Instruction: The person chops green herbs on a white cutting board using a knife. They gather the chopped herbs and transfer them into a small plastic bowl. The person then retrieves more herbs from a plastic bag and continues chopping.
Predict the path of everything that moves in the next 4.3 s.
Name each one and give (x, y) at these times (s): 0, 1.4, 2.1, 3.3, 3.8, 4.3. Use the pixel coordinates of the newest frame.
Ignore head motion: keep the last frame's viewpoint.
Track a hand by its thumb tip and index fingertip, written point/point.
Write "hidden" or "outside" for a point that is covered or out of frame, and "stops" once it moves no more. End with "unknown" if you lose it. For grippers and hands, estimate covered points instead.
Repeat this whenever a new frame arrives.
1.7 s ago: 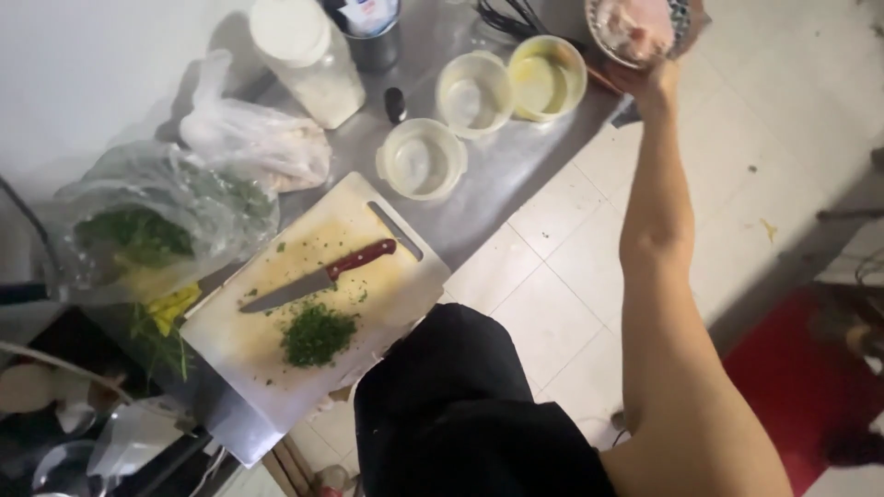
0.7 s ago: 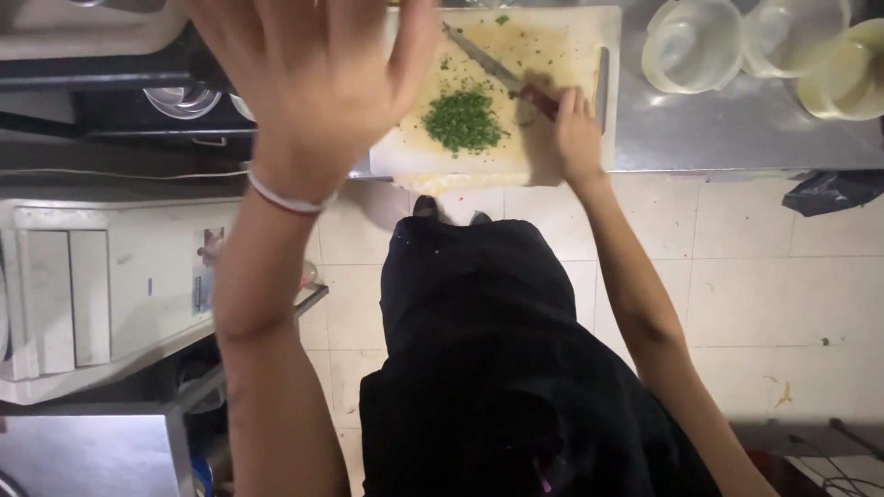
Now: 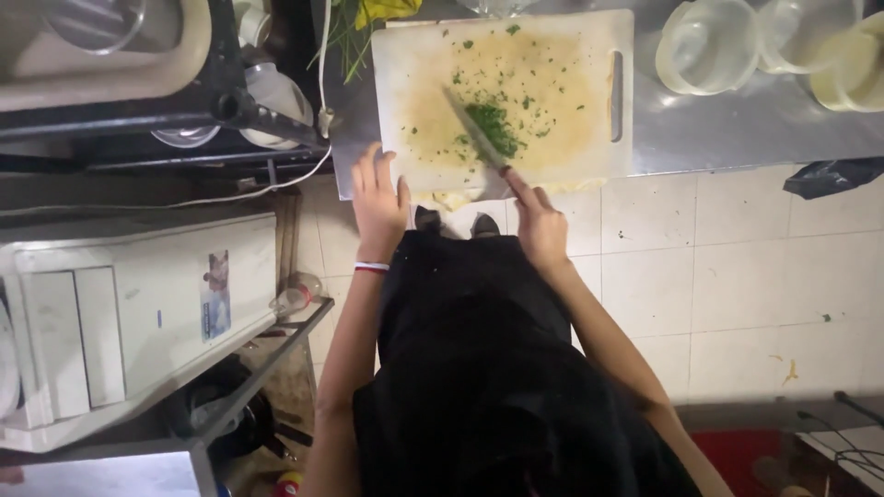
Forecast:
kitchen knife with red-brown handle: (490, 150) (423, 176) (436, 186) (420, 108) (437, 115) (566, 91)
pile of chopped green herbs: (492, 131) (516, 102) stops
left hand: (398, 177)/(394, 158) (354, 161)/(362, 171) (363, 157)/(367, 170) (361, 159)/(365, 171) (363, 160)/(365, 171) (355, 172)/(366, 173)
right hand: (518, 199)/(508, 172) (490, 235)/(479, 216) (495, 236)/(485, 212) (462, 167)/(460, 133) (463, 171)/(472, 130) (597, 138)/(600, 117)

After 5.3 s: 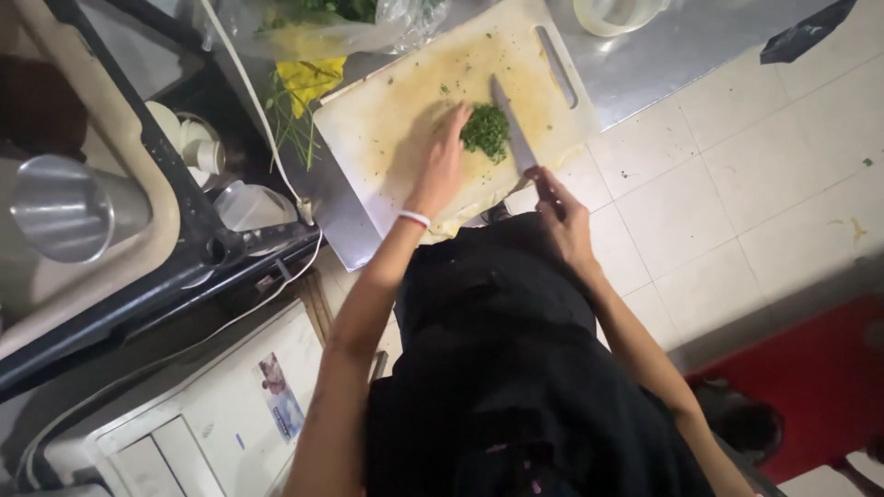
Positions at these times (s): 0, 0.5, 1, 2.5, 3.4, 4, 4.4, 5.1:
kitchen knife with red-brown handle: (521, 149) (497, 145) (526, 123) (701, 48) (547, 81) (516, 114) (525, 119) (491, 97)
pile of chopped green herbs: (485, 131) (474, 126) (495, 102) (614, 3) stops
left hand: (462, 139)/(466, 104) (479, 147)/(469, 106) (501, 119)/(495, 79) outside (399, 145)/(403, 126) (400, 154)/(407, 146) stops
right hand: (543, 203)/(547, 166) (520, 203)/(519, 164) (541, 181)/(544, 137) (705, 120)/(716, 75) (586, 134)/(566, 110) (574, 148)/(550, 127) (560, 160)/(540, 138) (542, 125)/(518, 112)

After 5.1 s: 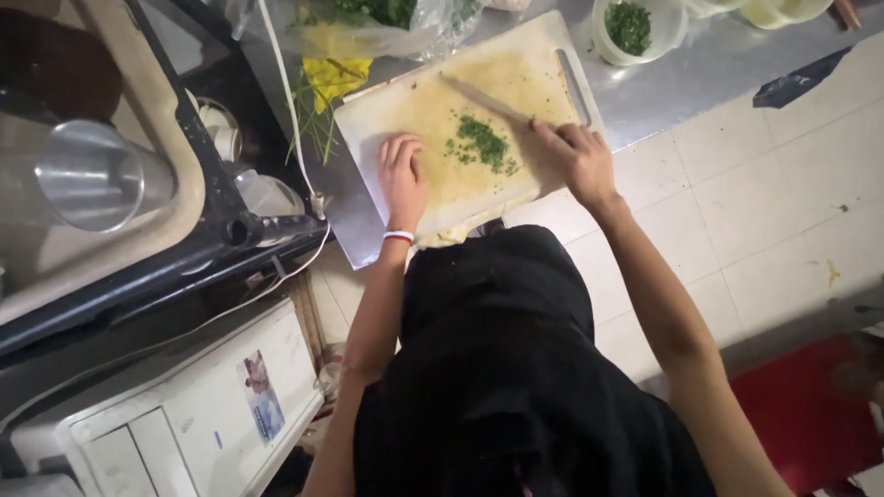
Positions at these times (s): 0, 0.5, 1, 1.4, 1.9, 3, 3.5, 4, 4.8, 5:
kitchen knife with red-brown handle: (511, 113) (547, 172) (506, 177) (489, 179) (580, 128) (515, 164) (517, 177) (558, 192) (493, 206) (508, 191)
left hand: (414, 162)/(423, 154) (487, 173)/(472, 122) (502, 196)/(463, 149) (494, 186)/(463, 143) (442, 163)/(437, 140) (465, 157)/(438, 121) (478, 185)/(449, 141) (496, 221)/(467, 172) (486, 209)/(464, 168) (461, 184)/(447, 149)
right hand: (558, 144)/(536, 129) (565, 222)/(569, 190) (525, 227)/(528, 196) (513, 228)/(511, 196) (587, 180)/(595, 149) (568, 204)/(542, 181) (560, 218)/(542, 193) (567, 246)/(572, 212) (523, 253)/(517, 224) (539, 240)/(535, 211)

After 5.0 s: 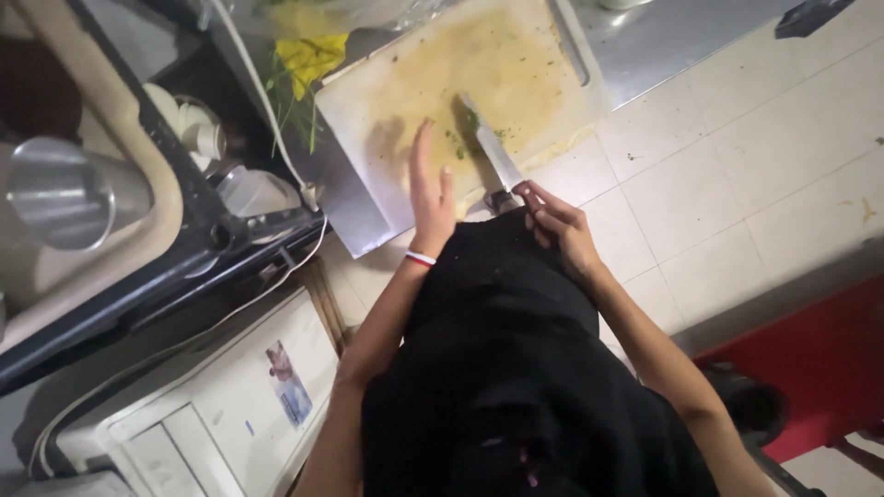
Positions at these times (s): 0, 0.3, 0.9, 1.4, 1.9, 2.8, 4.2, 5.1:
kitchen knife with red-brown handle: (501, 163) (637, 58) (655, 10) (587, 58) (531, 71) (525, 62) (531, 72) (531, 72)
small green herb sprig: hidden hidden hidden hidden hidden outside (444, 122) (448, 110)
left hand: (449, 161)/(429, 125) (447, 134)/(450, 112) (448, 131)/(455, 111) (379, 68)/(384, 46) outside outside (304, 88)/(275, 72) outside
right hand: (538, 212)/(531, 182) (643, 130)/(653, 86) (666, 88)/(677, 47) (614, 108)/(621, 72) (588, 119)/(581, 81) (556, 87)/(557, 56) (479, 121)/(456, 106) (474, 114)/(467, 103)

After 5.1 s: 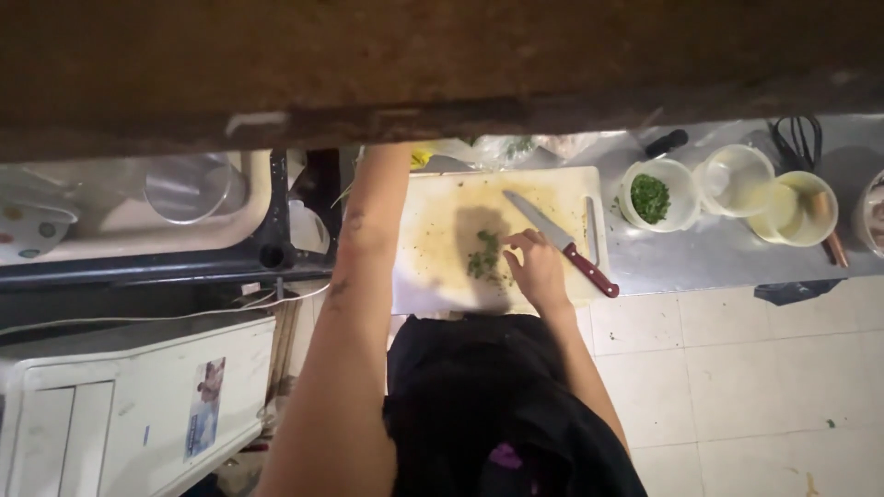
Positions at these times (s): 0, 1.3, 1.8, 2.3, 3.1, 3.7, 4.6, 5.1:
leafy green herb sprig: hidden (439, 202) (489, 230) (492, 236) (481, 240) (483, 235) (486, 258) (483, 267)
left hand: (448, 59)/(447, 46) (441, 181)/(441, 182) (477, 246)/(482, 255) (472, 250)/(475, 262) (480, 254)/(480, 253) (479, 243)/(479, 243) (387, 164)/(380, 144) (444, 108)/(461, 101)
right hand: (505, 255)/(504, 245) (477, 242)/(471, 232) (480, 244)/(484, 245) (501, 242)/(503, 254) (480, 248)/(485, 255) (474, 242)/(479, 241) (505, 263)/(497, 250) (501, 254)/(499, 250)

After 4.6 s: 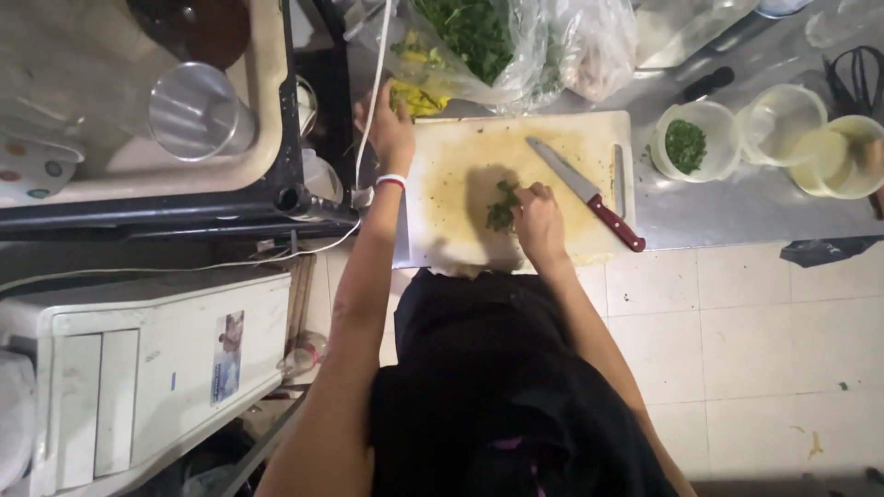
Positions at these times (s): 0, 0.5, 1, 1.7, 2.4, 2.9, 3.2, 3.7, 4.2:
long-stemmed herb sprig: hidden hidden hidden outside (488, 132) (453, 145) (475, 133) (475, 150) (508, 169)
bushy herb sprig: hidden hidden hidden outside (494, 153) (398, 144) (401, 144) (412, 146) (412, 146)
left hand: (399, 102)/(392, 79) (462, 36)/(480, 27) (474, 2)/outside (510, 4)/(524, 2) (512, 172)/(500, 150) (407, 177)/(409, 166) (429, 175)/(413, 149) (480, 177)/(487, 184) (496, 199)/(498, 190)
right hand: (524, 208)/(516, 194) (520, 198)/(518, 194) (524, 198)/(521, 194) (534, 180)/(531, 167) (510, 173)/(496, 185) (486, 174)/(470, 190) (496, 182)/(477, 194) (487, 194)/(485, 184) (490, 189)/(498, 185)

